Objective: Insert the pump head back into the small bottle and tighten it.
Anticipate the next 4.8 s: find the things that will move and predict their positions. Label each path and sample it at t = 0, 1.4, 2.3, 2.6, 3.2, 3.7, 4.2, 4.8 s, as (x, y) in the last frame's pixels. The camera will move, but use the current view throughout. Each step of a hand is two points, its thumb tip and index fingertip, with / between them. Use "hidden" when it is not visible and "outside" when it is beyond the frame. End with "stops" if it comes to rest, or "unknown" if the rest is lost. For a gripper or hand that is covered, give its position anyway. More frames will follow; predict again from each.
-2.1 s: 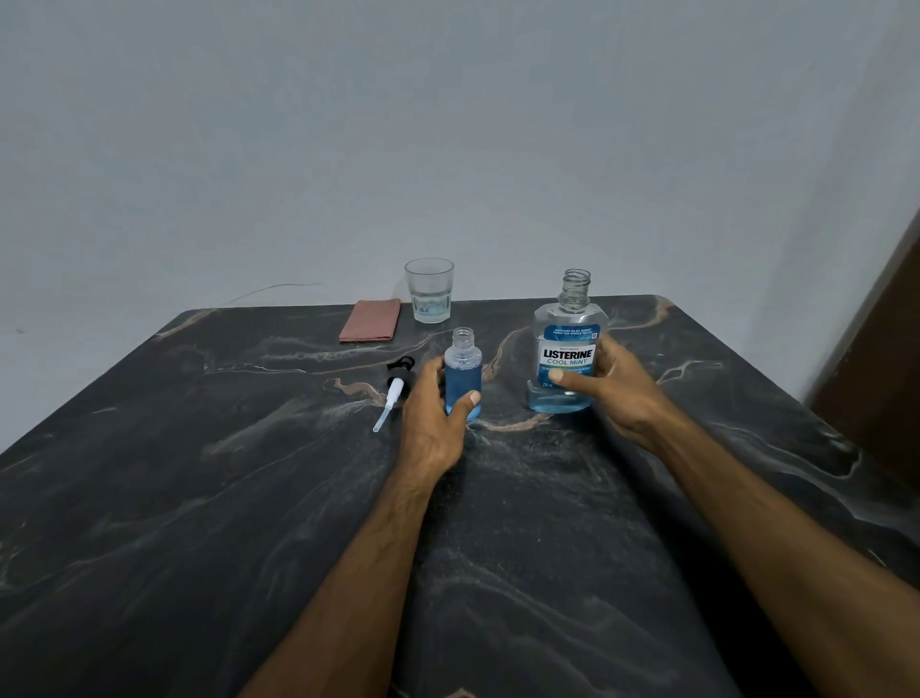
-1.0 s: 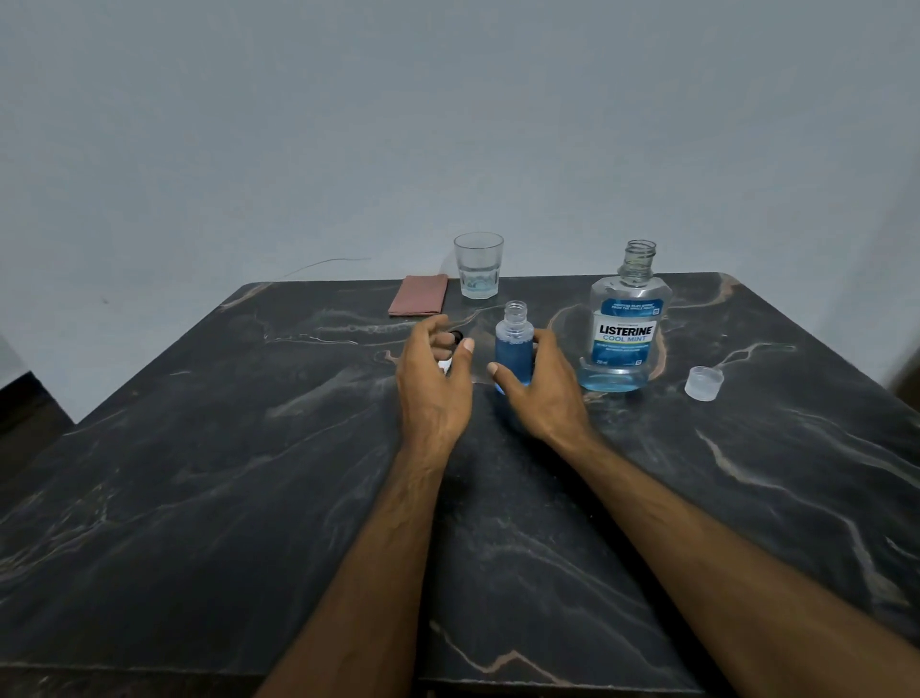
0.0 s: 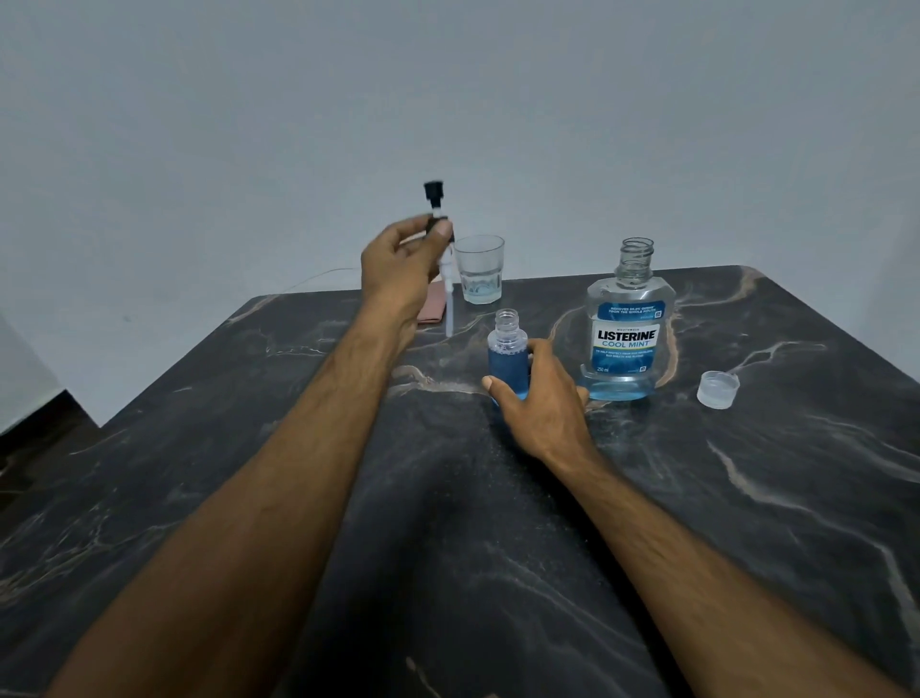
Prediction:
black pump head with tube: (438, 226) (506, 302) stops
left hand: (447, 230)/(436, 224) (501, 323)/(499, 294) (524, 321)/(503, 296) (500, 332)/(493, 297) (522, 329)/(501, 301) (517, 329)/(506, 303) (507, 329)/(500, 294) (512, 327)/(507, 303)

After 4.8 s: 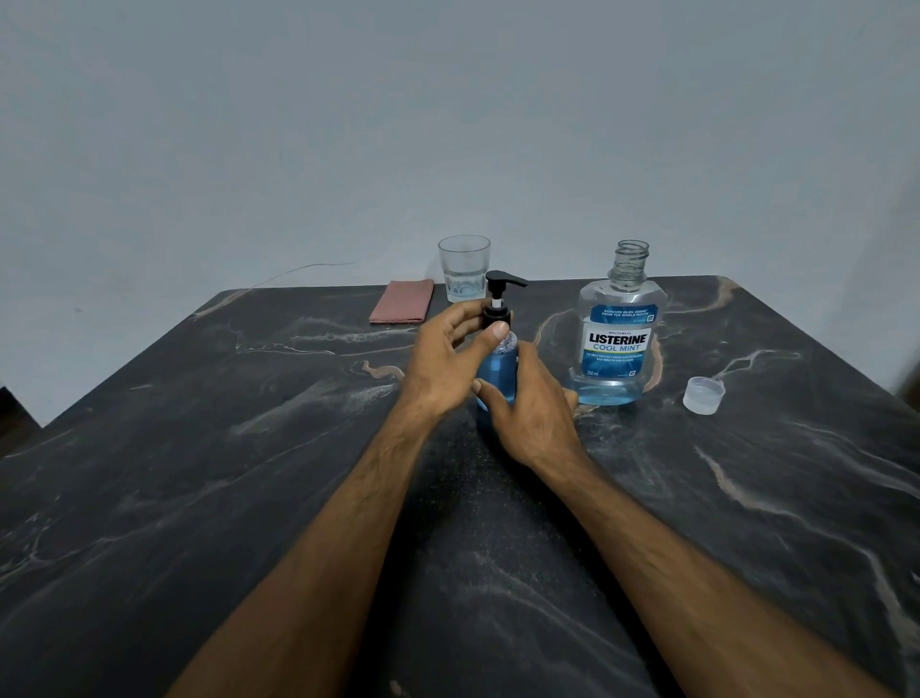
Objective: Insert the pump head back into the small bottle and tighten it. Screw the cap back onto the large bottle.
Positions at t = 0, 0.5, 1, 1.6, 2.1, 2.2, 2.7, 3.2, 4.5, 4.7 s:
translucent plastic cap: (703, 394) (703, 394) (703, 394) (703, 394) (703, 394) (703, 394) (708, 387) (718, 329) (649, 251) (647, 252)
left hand: (504, 328)/(498, 303) (501, 327)/(501, 303) (494, 327)/(481, 300) (566, 358)/(567, 345) (598, 347)/(585, 334) (598, 341)/(577, 324) (626, 360)/(579, 324) (626, 375)/(607, 346) stops
right hand: (475, 375)/(501, 347) (475, 375)/(497, 352) (469, 381)/(520, 328) (595, 390)/(608, 405) (693, 380)/(714, 362) (687, 393)/(716, 357) (697, 392)/(711, 351) (702, 330)/(715, 306) (627, 239)/(650, 224) (639, 237)/(636, 227)

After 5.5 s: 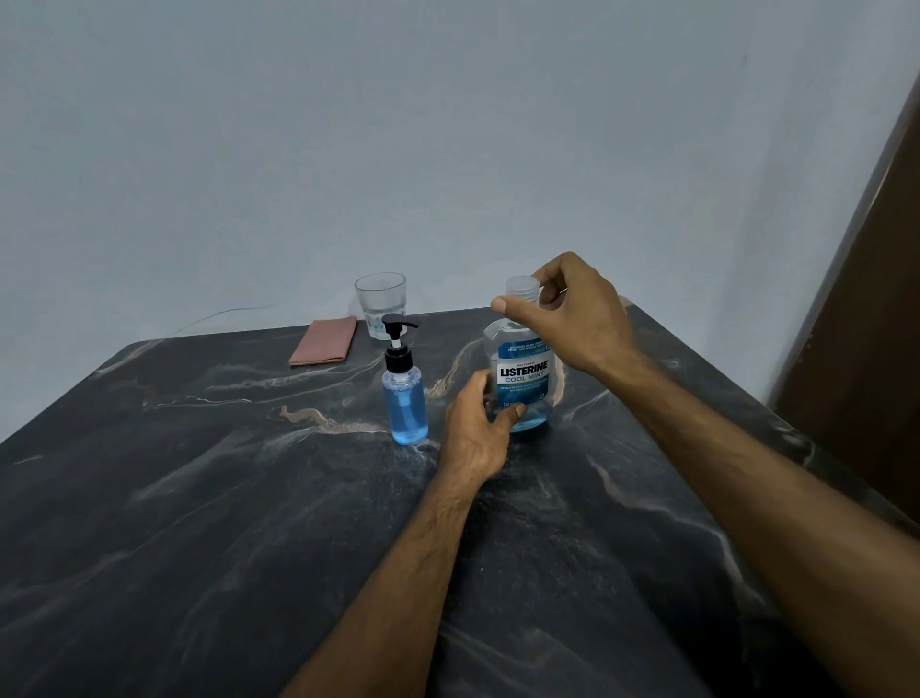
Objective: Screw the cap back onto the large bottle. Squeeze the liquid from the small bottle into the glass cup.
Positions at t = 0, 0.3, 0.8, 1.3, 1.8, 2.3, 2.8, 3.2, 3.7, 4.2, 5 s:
large Listerine bottle: (522, 366) (522, 364) (521, 363) (521, 364) (521, 366) (522, 365) (523, 365) (533, 362) (608, 334) stops
translucent plastic cap: (522, 291) (523, 290) (522, 289) (524, 291) (525, 292) (524, 293) (526, 294) (537, 291) (616, 271) stops
left hand: (522, 402)/(507, 374) (522, 403)/(507, 377) (522, 401)/(507, 375) (524, 400)/(507, 376) (523, 402)/(508, 376) (524, 402)/(508, 376) (521, 410)/(507, 380) (494, 415)/(488, 368) (490, 400)/(480, 368) (493, 401)/(481, 369) (386, 390)/(388, 387)
right hand: (496, 295)/(532, 281) (513, 287)/(521, 276) (506, 295)/(518, 283) (504, 295)/(525, 293) (507, 301)/(527, 289) (505, 302)/(526, 292) (505, 332)/(539, 292) (521, 391)/(532, 356) (585, 366)/(618, 336) (579, 372)/(620, 346) (423, 390)/(446, 361)

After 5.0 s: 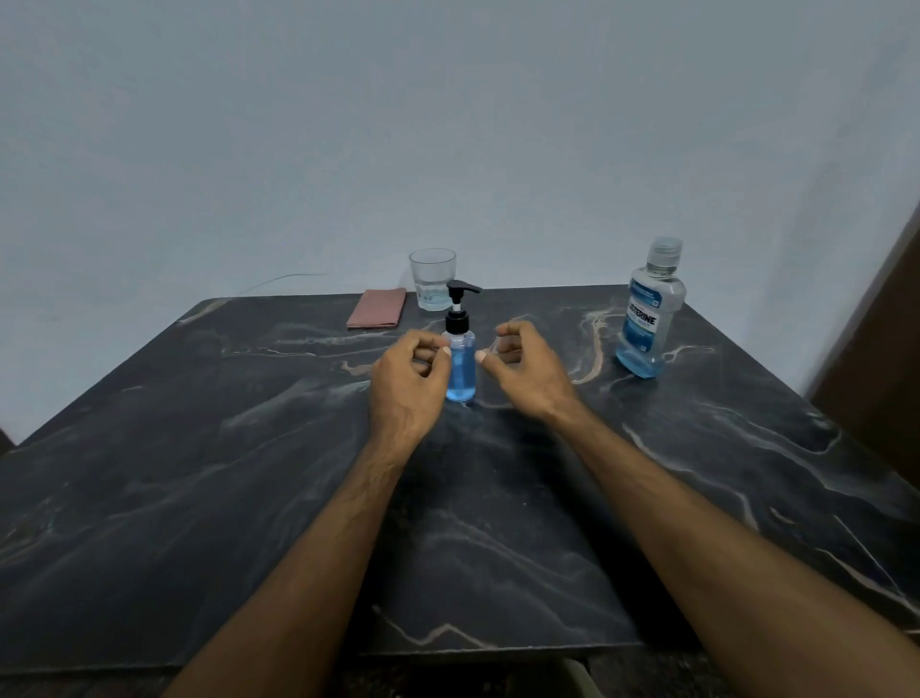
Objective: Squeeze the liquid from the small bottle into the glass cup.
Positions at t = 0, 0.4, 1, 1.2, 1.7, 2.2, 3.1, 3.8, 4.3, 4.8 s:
small clear bottle of blue liquid: (460, 367) (456, 368) (467, 364) (471, 364) (485, 332) (490, 315) (495, 335) (481, 386) (472, 386) (482, 380)
black pump head with tube: (457, 309) (452, 312) (467, 309) (471, 309) (489, 272) (491, 259) (485, 273) (452, 320) (445, 322) (459, 310)
clear glass cup: (433, 279) (433, 279) (433, 279) (433, 279) (433, 279) (433, 278) (424, 295) (421, 330) stops
left hand: (444, 348)/(447, 346) (465, 346)/(436, 329) (453, 353)/(456, 328) (433, 337)/(435, 325) (426, 284)/(400, 266) (448, 279)/(403, 260) (442, 321)/(406, 265) (447, 358)/(405, 305) stops
right hand: (476, 352)/(496, 329) (444, 362)/(465, 333) (448, 338)/(482, 258) (441, 343)/(481, 266) (460, 306)/(496, 238) (466, 290)/(494, 230) (462, 306)/(484, 239) (441, 345)/(441, 283) (434, 335)/(432, 293) (448, 322)/(450, 288)

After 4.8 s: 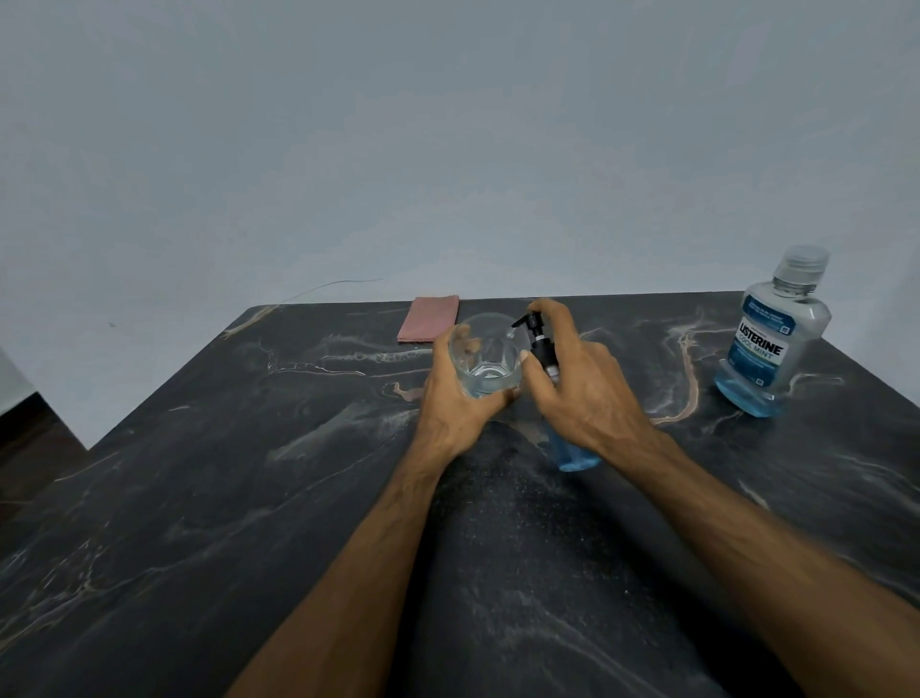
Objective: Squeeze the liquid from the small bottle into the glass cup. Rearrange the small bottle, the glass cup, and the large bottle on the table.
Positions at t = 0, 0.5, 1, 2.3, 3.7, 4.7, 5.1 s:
small clear bottle of blue liquid: (563, 420) (545, 430) (539, 437) (577, 398) (568, 360) (554, 296) (553, 293)
black pump head with tube: (539, 338) (513, 348) (513, 354) (585, 332) (574, 303) (557, 247) (556, 245)
clear glass cup: (486, 355) (483, 354) (479, 355) (487, 358) (488, 346) (494, 289) (493, 287)
left hand: (525, 392)/(466, 327) (523, 389)/(466, 328) (518, 391)/(463, 326) (516, 379)/(464, 328) (512, 369)/(464, 331) (514, 307)/(473, 279) (512, 313)/(476, 291)
right hand: (524, 351)/(527, 309) (497, 359)/(496, 308) (496, 360)/(499, 326) (558, 350)/(563, 320) (549, 365)/(582, 325) (537, 308)/(565, 292) (536, 310)/(559, 302)

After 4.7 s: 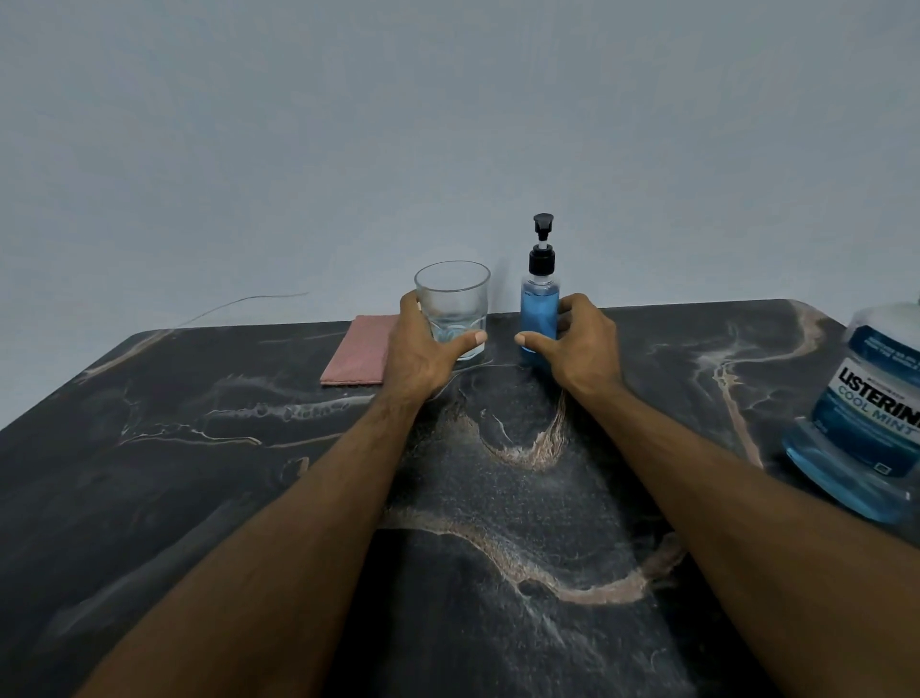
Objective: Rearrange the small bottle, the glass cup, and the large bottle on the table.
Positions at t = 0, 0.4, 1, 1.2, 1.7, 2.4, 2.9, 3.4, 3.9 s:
large Listerine bottle: (871, 402) (871, 402) (871, 402) (871, 402) (871, 402) (871, 402) (871, 402) (807, 371) (707, 319)
translucent plastic cap: outside outside outside outside outside outside outside (879, 266) (739, 229)
left hand: (484, 332)/(428, 293) (483, 339)/(433, 308) (484, 340)/(442, 319) (484, 339)/(440, 319) (485, 341)/(441, 318) (551, 445)/(494, 380) (652, 513)/(582, 431) (592, 476)/(542, 409) (548, 408)/(509, 353)
right hand: (516, 332)/(554, 307) (515, 333)/(546, 321) (514, 333)/(549, 325) (515, 333)/(550, 324) (519, 332)/(555, 325) (629, 406)/(645, 400) (879, 477)/outside (802, 446)/(834, 400) (680, 368)/(708, 335)

